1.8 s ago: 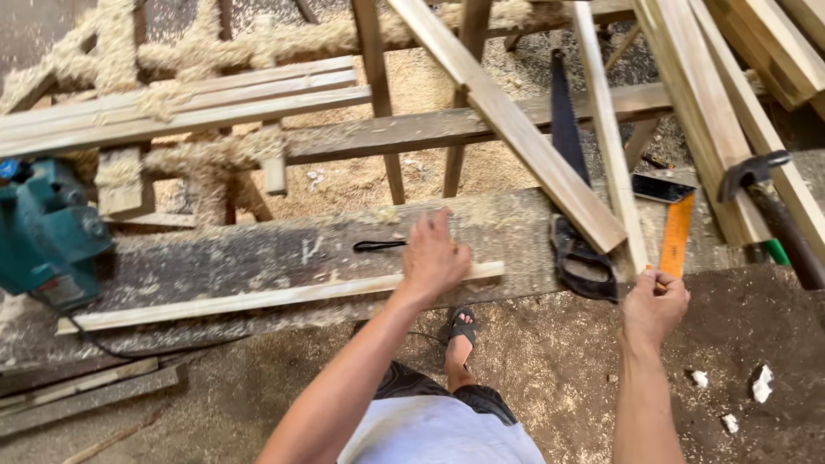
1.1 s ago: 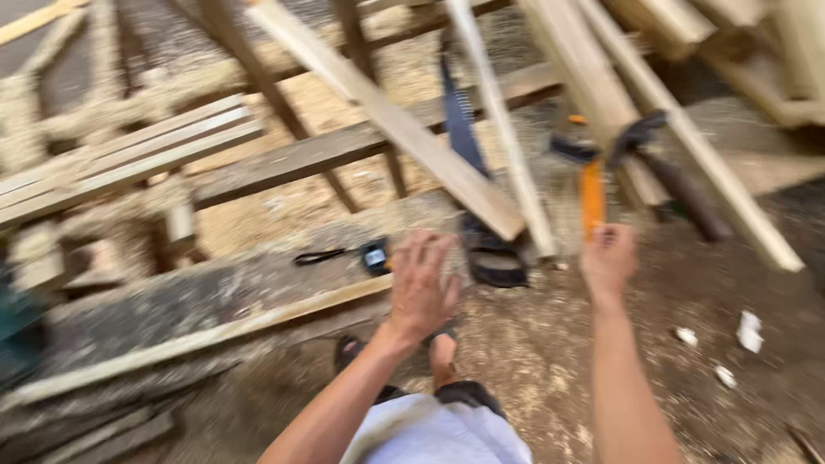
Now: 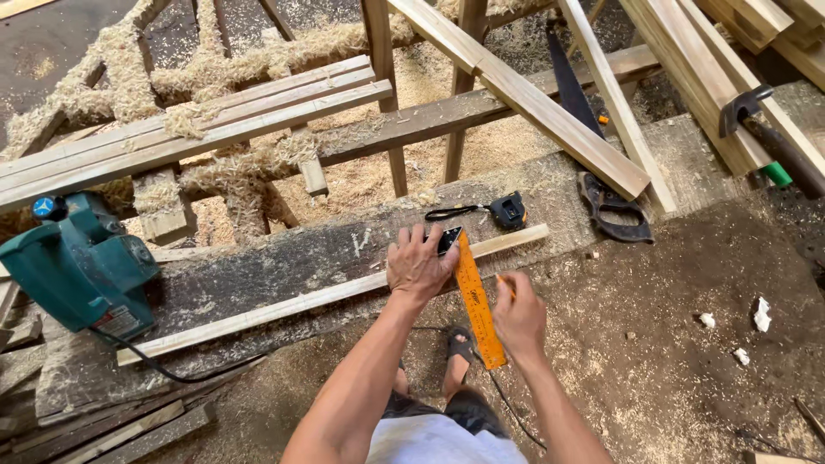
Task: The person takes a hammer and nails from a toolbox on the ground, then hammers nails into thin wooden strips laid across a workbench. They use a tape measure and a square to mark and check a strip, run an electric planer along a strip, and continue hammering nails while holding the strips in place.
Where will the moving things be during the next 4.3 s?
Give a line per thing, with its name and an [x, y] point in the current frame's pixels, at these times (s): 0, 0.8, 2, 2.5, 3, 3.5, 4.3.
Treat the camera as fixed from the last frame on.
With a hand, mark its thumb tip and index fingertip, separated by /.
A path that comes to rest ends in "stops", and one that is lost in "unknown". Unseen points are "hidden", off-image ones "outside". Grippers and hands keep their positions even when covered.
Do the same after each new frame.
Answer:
orange try square: [474, 294] [475, 291] [416, 307] [419, 308] [419, 309] [419, 310] [536, 228]
short orange pencil: [504, 284] hidden [446, 267] [428, 268] [430, 280] [432, 290] hidden
left hand: [454, 247]/[436, 230] [456, 244]/[438, 228] [407, 252]/[389, 236] [412, 257]/[392, 235] [406, 256]/[392, 239] [413, 251]/[395, 235] [413, 251]/[411, 244]
right hand: [503, 285]/[499, 284] [478, 251]/[476, 258] [458, 265]/[454, 263] [444, 271]/[441, 268] [432, 266]/[434, 275] [447, 291]/[446, 295] [540, 217]/[536, 218]

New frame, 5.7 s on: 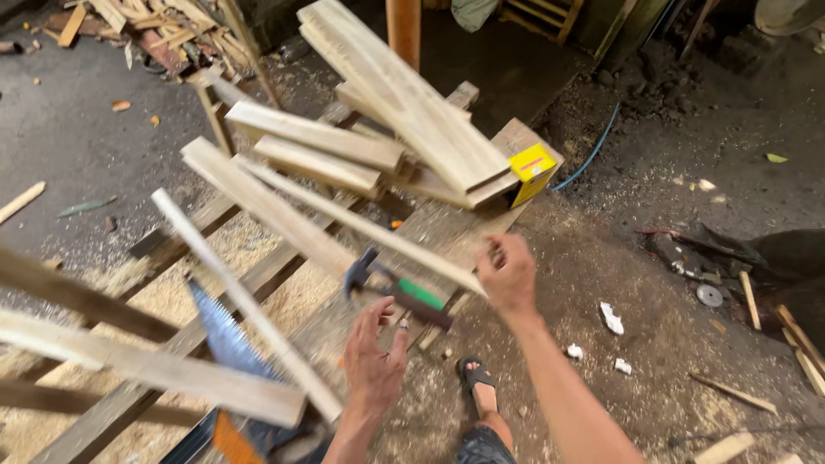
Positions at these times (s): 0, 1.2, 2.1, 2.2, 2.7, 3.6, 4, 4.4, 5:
yellow cardboard nail box: [531, 173] [472, 233] [360, 327] [354, 329] [363, 318] [374, 324] [376, 315] [381, 313] [384, 315]
left hand: [402, 332]/[389, 300] [401, 306]/[382, 302] [391, 347]/[340, 312] [389, 355]/[334, 313] [358, 347]/[346, 305] [339, 316]/[343, 310] [342, 324]/[348, 307] [346, 322]/[353, 306] [347, 317]/[356, 304]
right hand: [480, 252]/[484, 239] [471, 234]/[490, 202] [370, 345]/[358, 300] [371, 347]/[357, 303] [385, 347]/[371, 337] [393, 357]/[386, 353] [367, 329]/[374, 331] [367, 321]/[374, 322] [357, 328]/[357, 322]

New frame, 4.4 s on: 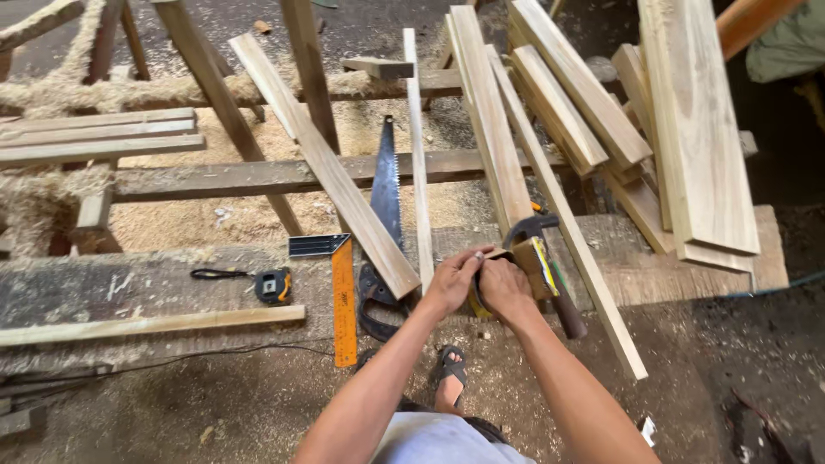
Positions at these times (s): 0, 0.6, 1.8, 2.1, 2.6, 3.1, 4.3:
thin pale wooden strip: [110, 327] [110, 327] [110, 327] [110, 327] [110, 327] [110, 327] [168, 222]
handful of nails: hidden hidden [499, 272] [495, 271] [469, 262] [258, 275] [119, 282]
left hand: [478, 258]/[490, 250] [484, 256]/[495, 250] [481, 243]/[496, 248] [477, 237]/[501, 236] [464, 241]/[475, 256] [231, 251]/[251, 275] [146, 255]/[142, 262]
right hand: [484, 269]/[486, 274] [489, 272]/[489, 266] [523, 274]/[517, 270] [562, 276]/[553, 275] [478, 254]/[478, 252] [271, 254]/[267, 241] [129, 306]/[128, 289]

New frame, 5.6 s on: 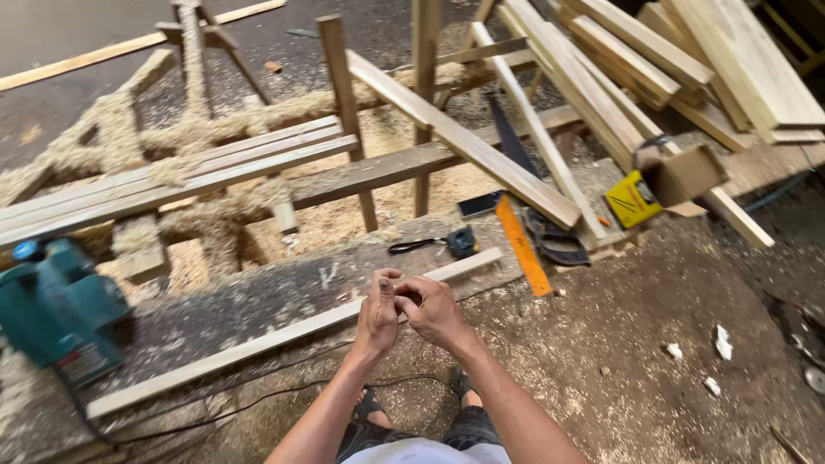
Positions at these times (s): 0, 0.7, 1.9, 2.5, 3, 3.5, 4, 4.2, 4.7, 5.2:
handful of nails: [397, 299] [537, 251] [486, 238] [365, 293] [342, 297] [312, 305] [353, 285] [322, 288] [289, 269] [316, 276]
claw hammer: [655, 147] [655, 147] [711, 155] [518, 254] [498, 294] [506, 288] [494, 288] [479, 288] [453, 300] [459, 317]
left hand: [383, 280]/[396, 278] [556, 244]/[556, 239] [499, 232]/[499, 229] [381, 279]/[384, 276] [355, 283]/[353, 285] [325, 288]/[325, 289] [368, 271]/[369, 273] [322, 272]/[330, 274] [298, 265]/[288, 248] [309, 252]/[326, 265]
right hand: [397, 298]/[392, 295] [632, 225]/[622, 234] [684, 181]/[694, 179] [501, 295]/[504, 279] [487, 331]/[488, 322] [493, 327]/[496, 317] [484, 328]/[485, 314] [471, 329]/[471, 315] [446, 342]/[447, 331] [450, 358]/[450, 342]

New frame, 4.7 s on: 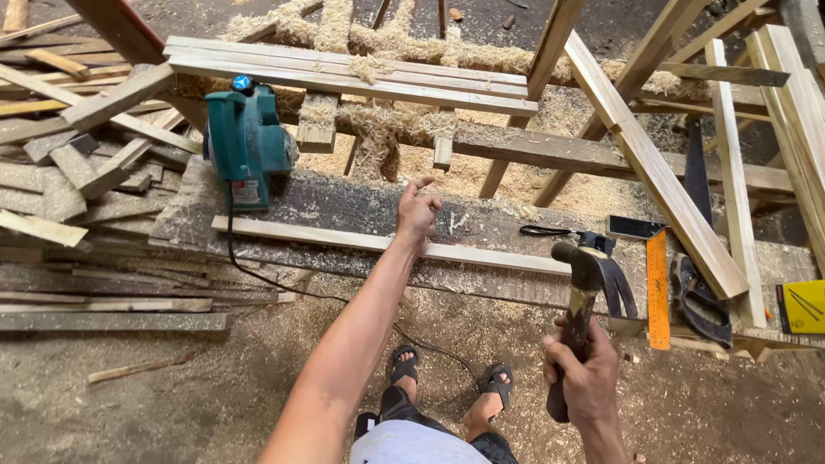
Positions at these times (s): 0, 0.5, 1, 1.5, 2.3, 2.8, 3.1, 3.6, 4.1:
handful of nails: [423, 202] [435, 221] [482, 287] [465, 287] [432, 253] [429, 257] [430, 259] [432, 259] [430, 297]
claw hammer: [580, 307] [579, 326] [542, 290] [537, 272] [505, 309] [493, 284] [517, 283] [485, 267] [464, 282]
single steel nail: hidden hidden [499, 297] [479, 279] [453, 254] [454, 253] [453, 256] [454, 256] [445, 249]
left hand: [431, 203]/[432, 184] [440, 196]/[448, 215] [499, 281]/[500, 287] [490, 275]/[491, 276] [452, 250]/[459, 253] [452, 253]/[456, 254] [450, 252]/[457, 256] [450, 254]/[453, 260] [440, 282]/[452, 282]
right hand: [549, 341]/[554, 332] [545, 357]/[551, 344] [505, 309]/[516, 301] [495, 289]/[508, 286] [484, 331]/[490, 327] [469, 308]/[471, 330] [487, 312]/[484, 318] [472, 299]/[474, 297] [438, 303]/[456, 291]

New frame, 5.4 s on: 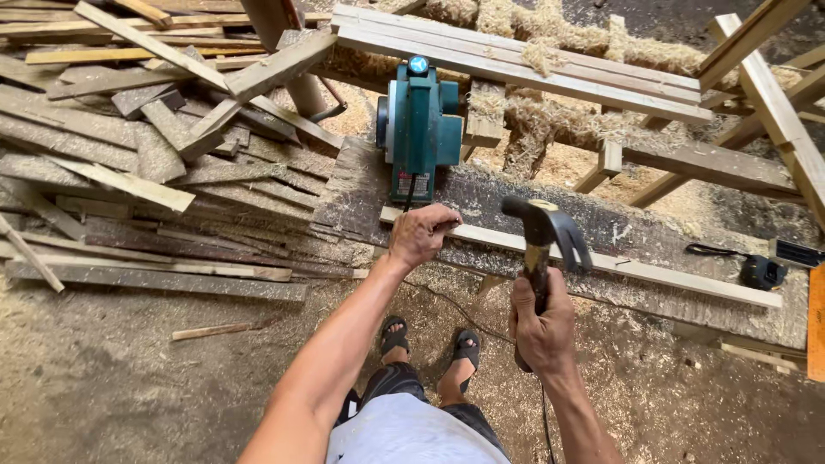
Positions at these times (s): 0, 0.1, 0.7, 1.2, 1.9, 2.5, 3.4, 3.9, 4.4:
handful of nails: [432, 229] [432, 230] [433, 233] [423, 215] [527, 258] [677, 254] [641, 223] [634, 208] [691, 220]
claw hammer: [538, 260] [531, 255] [509, 255] [486, 249] [593, 256] [800, 295] outside stops
single steel nail: [455, 226] [455, 226] [455, 230] hidden hidden [474, 226] hidden hidden hidden
left hand: [451, 220]/[458, 223] [452, 222]/[459, 225] [454, 226]/[462, 228] [442, 207]/[444, 207] [523, 230]/[537, 247] [691, 249]/[696, 255] [650, 223]/[661, 217] [652, 209]/[655, 214] [715, 219]/[712, 225]
right hand: [520, 285]/[520, 292] [519, 285]/[516, 290] [490, 279]/[489, 264] [467, 269]/[479, 268] [543, 269]/[564, 268] [784, 310]/[796, 307] [714, 229]/[717, 224] [731, 234]/[727, 232] [805, 246]/[805, 243]

